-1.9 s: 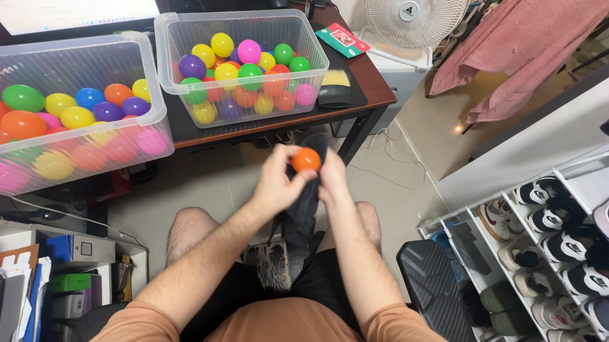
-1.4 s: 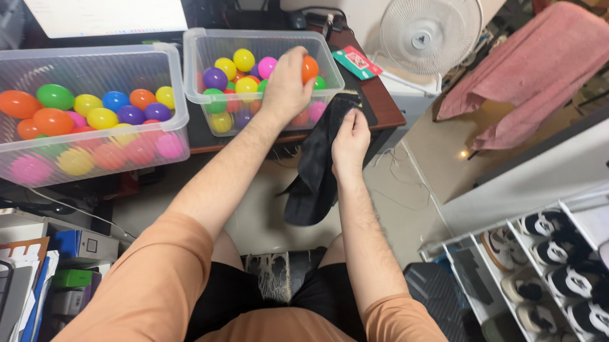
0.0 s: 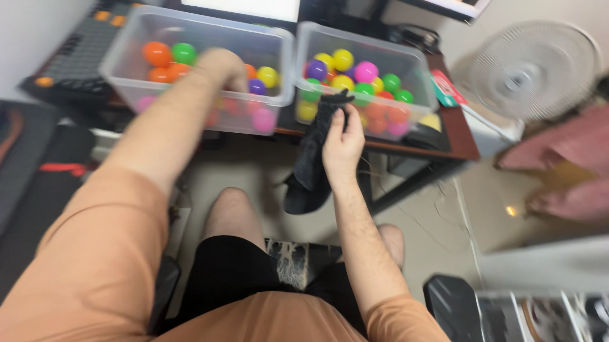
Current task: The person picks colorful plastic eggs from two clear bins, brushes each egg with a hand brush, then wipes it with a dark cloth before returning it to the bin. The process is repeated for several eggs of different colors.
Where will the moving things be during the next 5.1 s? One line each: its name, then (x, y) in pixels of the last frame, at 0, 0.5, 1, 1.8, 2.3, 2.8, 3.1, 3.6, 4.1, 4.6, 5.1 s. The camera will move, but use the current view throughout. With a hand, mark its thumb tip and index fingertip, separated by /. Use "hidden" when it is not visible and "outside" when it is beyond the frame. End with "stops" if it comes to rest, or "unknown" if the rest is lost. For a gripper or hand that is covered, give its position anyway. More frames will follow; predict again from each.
red plastic ball: hidden (391, 93) (447, 126) (441, 123) (388, 119) (343, 149) (333, 152) (338, 153) (341, 148) (336, 146) (335, 147)
dark cloth: (312, 157) (435, 165) (499, 141) (461, 141) stops
black hand brush with yellow bristles: (429, 131) hidden hidden hidden (441, 125) (369, 146) (360, 158) (379, 143) (378, 154) (359, 168) (386, 145)
left hand: (228, 96)/(219, 80) (389, 109)/(391, 79) (445, 142)/(450, 111) (441, 137)/(440, 108) (389, 136)/(387, 106) (345, 164)/(345, 140) (338, 167)/(337, 143) (340, 164)/(336, 145) (344, 160)/(342, 133) (339, 162)/(333, 136) (338, 161)/(333, 135)
right hand: (338, 111)/(339, 104) (465, 128)/(459, 126) (532, 95)/(531, 101) (404, 155)/(412, 136) (454, 130)/(460, 119) (387, 156)/(400, 144) (376, 167)/(389, 154) (393, 156)/(398, 151) (386, 162)/(402, 145) (372, 179)/(380, 165) (396, 164)/(404, 157)

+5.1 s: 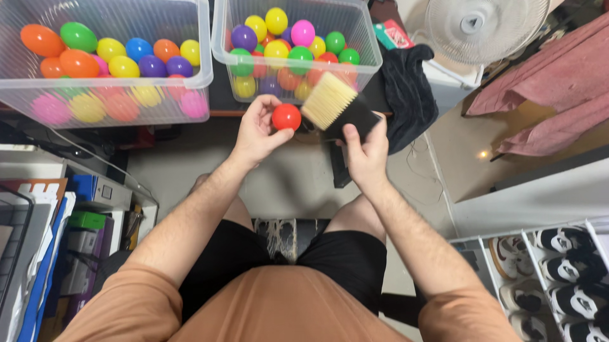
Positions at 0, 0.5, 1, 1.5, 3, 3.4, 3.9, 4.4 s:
red plastic ball: (285, 118) (284, 122) (288, 135) (289, 140) (288, 114) (288, 123) (295, 128) (289, 130)
black hand brush with yellow bristles: (341, 108) (322, 137) (316, 140) (311, 138) (316, 143) (324, 129) (341, 107) (324, 129)
left hand: (291, 134)/(281, 105) (292, 135)/(280, 108) (294, 149)/(280, 106) (294, 149)/(288, 104) (284, 121)/(279, 114) (285, 125)/(281, 118) (292, 132)/(286, 125) (292, 135)/(285, 119)
right hand: (350, 128)/(359, 119) (330, 143)/(342, 128) (329, 151)/(339, 136) (324, 146)/(334, 133) (320, 145)/(334, 134) (331, 133)/(336, 121) (349, 121)/(355, 109) (334, 140)/(341, 132)

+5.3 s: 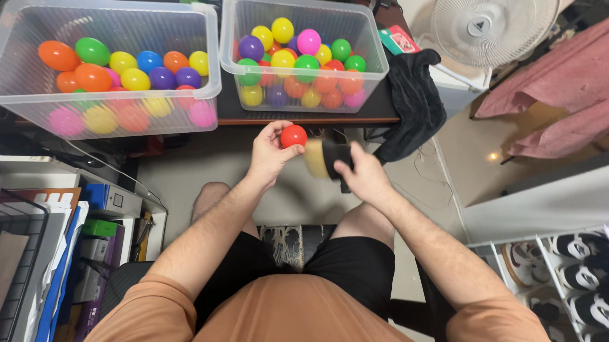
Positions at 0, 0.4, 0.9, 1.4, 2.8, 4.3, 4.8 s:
red plastic ball: (293, 138) (294, 136) (293, 138) (290, 132) (292, 138) hidden (301, 155)
black hand brush with yellow bristles: (327, 159) (328, 162) (327, 138) (329, 128) (324, 139) (318, 147) (313, 149)
left hand: (304, 147)/(292, 125) (306, 149)/(295, 125) (302, 147)/(292, 125) (281, 129)/(287, 123) (278, 128)/(303, 129) (309, 159)/(292, 111) (308, 160)/(292, 112)
right hand: (332, 160)/(345, 148) (333, 163)/(340, 148) (339, 151)/(349, 140) (340, 147)/(349, 138) (331, 145)/(338, 132) (332, 156)/(344, 145) (329, 158)/(337, 144)

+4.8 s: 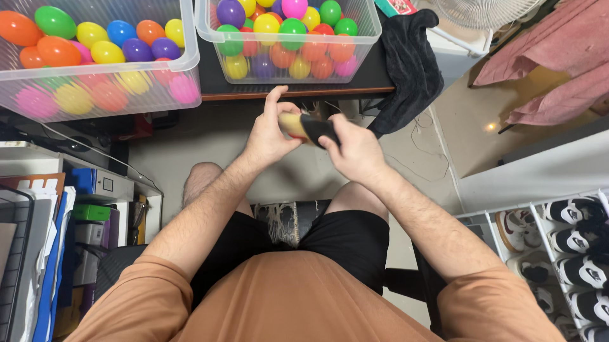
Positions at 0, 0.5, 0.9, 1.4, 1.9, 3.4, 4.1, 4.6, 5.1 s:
red plastic ball: (296, 137) (298, 131) (303, 120) (297, 124) (303, 129) (334, 104) (372, 105) (363, 109) (349, 95)
dark cloth: (412, 68) (412, 68) (412, 68) (412, 68) (412, 68) (446, 81) (474, 131) (415, 135) (396, 156)
black hand brush with yellow bristles: (308, 129) (328, 121) (326, 118) (334, 120) (408, 70) (382, 61) stops
left hand: (303, 142)/(285, 90) (305, 141)/(283, 92) (307, 141)/(287, 91) (306, 138)/(289, 95) (307, 136)/(302, 120) (338, 111)/(330, 89) (374, 118)/(371, 88) (365, 123)/(361, 97) (346, 98)/(342, 82)
right hand: (325, 139)/(334, 124) (335, 128)/(346, 114) (340, 132)/(349, 118) (344, 130)/(353, 126) (409, 79)/(415, 79) (471, 59)/(469, 66) (424, 100)/(415, 100) (386, 107)/(371, 99) (358, 129)/(353, 112)

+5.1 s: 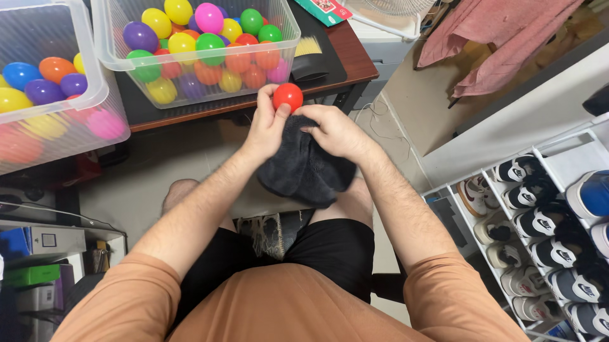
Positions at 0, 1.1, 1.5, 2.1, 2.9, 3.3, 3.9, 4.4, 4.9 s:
red plastic ball: (287, 98) (292, 114) (295, 109) (296, 123) (303, 127) (302, 124) (298, 121) (304, 112) (300, 108)
dark cloth: (303, 161) (316, 125) (313, 124) (304, 139) (309, 156) (306, 155) (308, 142) (306, 149) (315, 121)
left hand: (284, 101)/(278, 86) (292, 130)/(282, 100) (306, 126)/(294, 95) (302, 120)/(297, 124) (310, 141)/(299, 112) (305, 139)/(300, 115) (308, 126)/(291, 114) (306, 132)/(303, 110) (308, 118)/(298, 92)
right hand: (301, 130)/(292, 114) (331, 97)/(306, 96) (317, 96)/(319, 108) (317, 111)/(309, 101) (323, 101)/(303, 109) (320, 99)/(305, 103) (321, 98)/(308, 96) (323, 92)/(306, 97) (325, 93)/(325, 85)

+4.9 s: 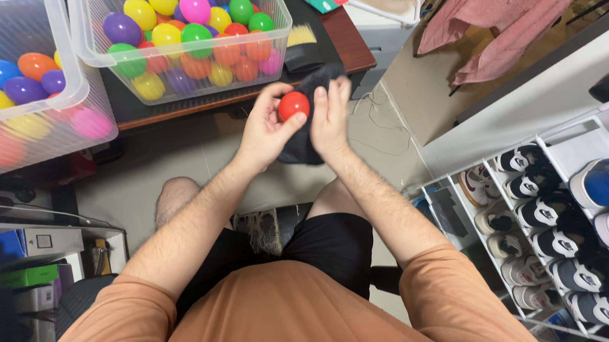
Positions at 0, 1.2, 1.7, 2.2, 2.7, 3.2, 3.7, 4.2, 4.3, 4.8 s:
red plastic ball: (294, 106) (286, 100) (277, 92) (286, 101) (289, 97) (277, 105) (282, 102) (287, 99) (283, 100) (280, 105)
dark cloth: (306, 123) (303, 114) (288, 153) (295, 143) (291, 149) (315, 112) (307, 122) (285, 180) (289, 170) (287, 151)
left hand: (302, 116)/(291, 90) (287, 103)/(279, 101) (281, 98)/(265, 79) (280, 98)/(278, 92) (294, 110)/(284, 77) (295, 126)/(287, 93) (291, 133)/(293, 105) (298, 121)/(282, 85) (296, 118)/(276, 84) (293, 114)/(270, 93)
right hand: (320, 90)/(320, 81) (311, 95)/(312, 75) (304, 100)/(304, 92) (314, 90)/(313, 83) (323, 87)/(313, 82) (290, 118)/(297, 99) (288, 117)/(296, 102) (306, 100)/(288, 99) (310, 97)/(293, 97) (311, 93)/(303, 93)

